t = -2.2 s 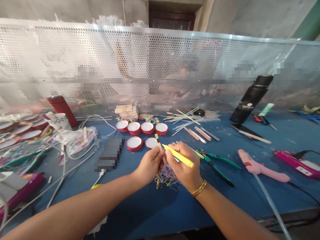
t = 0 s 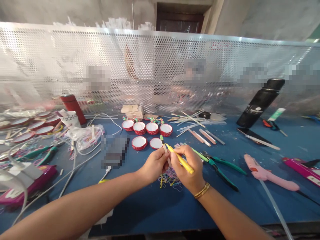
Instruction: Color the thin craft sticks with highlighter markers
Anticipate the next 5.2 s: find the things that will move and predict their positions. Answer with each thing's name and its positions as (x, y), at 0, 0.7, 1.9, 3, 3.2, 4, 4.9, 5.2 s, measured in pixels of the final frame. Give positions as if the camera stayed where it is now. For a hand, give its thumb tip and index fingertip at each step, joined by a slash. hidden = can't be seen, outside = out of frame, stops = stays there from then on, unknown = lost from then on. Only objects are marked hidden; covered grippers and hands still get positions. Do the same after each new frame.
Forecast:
right hand: (175, 153)/(174, 154) (174, 152)/(175, 154) (174, 152)/(174, 155) (174, 151)/(174, 155) (174, 151)/(174, 154) (171, 154)/(170, 156) (172, 151)/(171, 155) (173, 150)/(172, 148)

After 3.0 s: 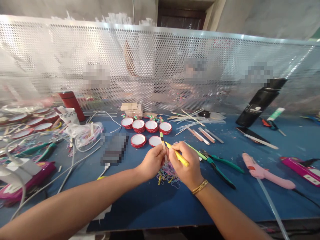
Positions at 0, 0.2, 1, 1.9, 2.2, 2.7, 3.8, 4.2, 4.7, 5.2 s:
right hand: (172, 149)/(172, 152) (173, 149)/(172, 152) (169, 151)/(168, 153) (170, 149)/(169, 152) (171, 148)/(170, 146) (171, 150)/(171, 149) (171, 149)/(172, 153) (170, 151)/(170, 153) (173, 149)/(174, 151) (173, 147)/(174, 150)

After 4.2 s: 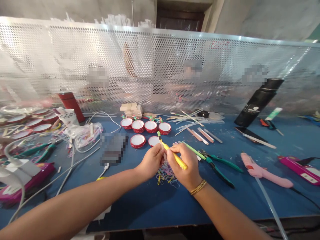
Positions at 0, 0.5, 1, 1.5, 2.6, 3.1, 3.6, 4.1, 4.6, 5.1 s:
yellow highlighter marker: (174, 155) (177, 154) (179, 152) (175, 155) (173, 144) (178, 143) (175, 146) stops
right hand: (170, 151)/(170, 153) (173, 149)/(173, 151) (173, 147)/(174, 150) (170, 150)/(170, 152) (167, 141)/(164, 139) (173, 138)/(173, 143) (168, 139)/(171, 147) (170, 139)/(171, 146) stops

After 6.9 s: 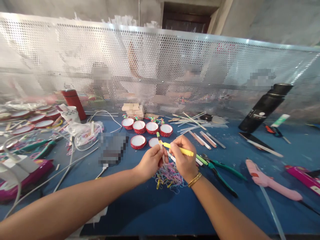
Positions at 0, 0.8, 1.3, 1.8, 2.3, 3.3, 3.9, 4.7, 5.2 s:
right hand: (172, 142)/(174, 150) (174, 141)/(176, 149) (171, 143)/(173, 151) (171, 143)/(173, 152) (172, 143)/(173, 151) (171, 143)/(173, 152) (173, 142)/(174, 152) (171, 142)/(173, 151) (172, 140)/(170, 144)

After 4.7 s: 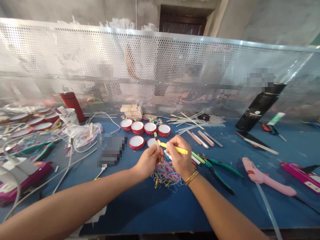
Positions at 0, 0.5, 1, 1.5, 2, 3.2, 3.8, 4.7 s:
right hand: (168, 142)/(170, 150) (169, 140)/(168, 144) (163, 145)/(166, 150) (167, 142)/(170, 150) (163, 145)/(165, 151) (165, 145)/(168, 151) (169, 142)/(171, 149) (166, 144)/(168, 151)

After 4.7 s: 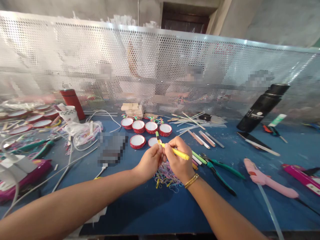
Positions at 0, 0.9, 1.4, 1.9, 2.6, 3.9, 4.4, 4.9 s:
yellow highlighter marker: (175, 151) (179, 148) (177, 143) stops
right hand: (168, 144)/(170, 151) (171, 141)/(173, 146) (168, 139)/(168, 143) (168, 139)/(172, 146) stops

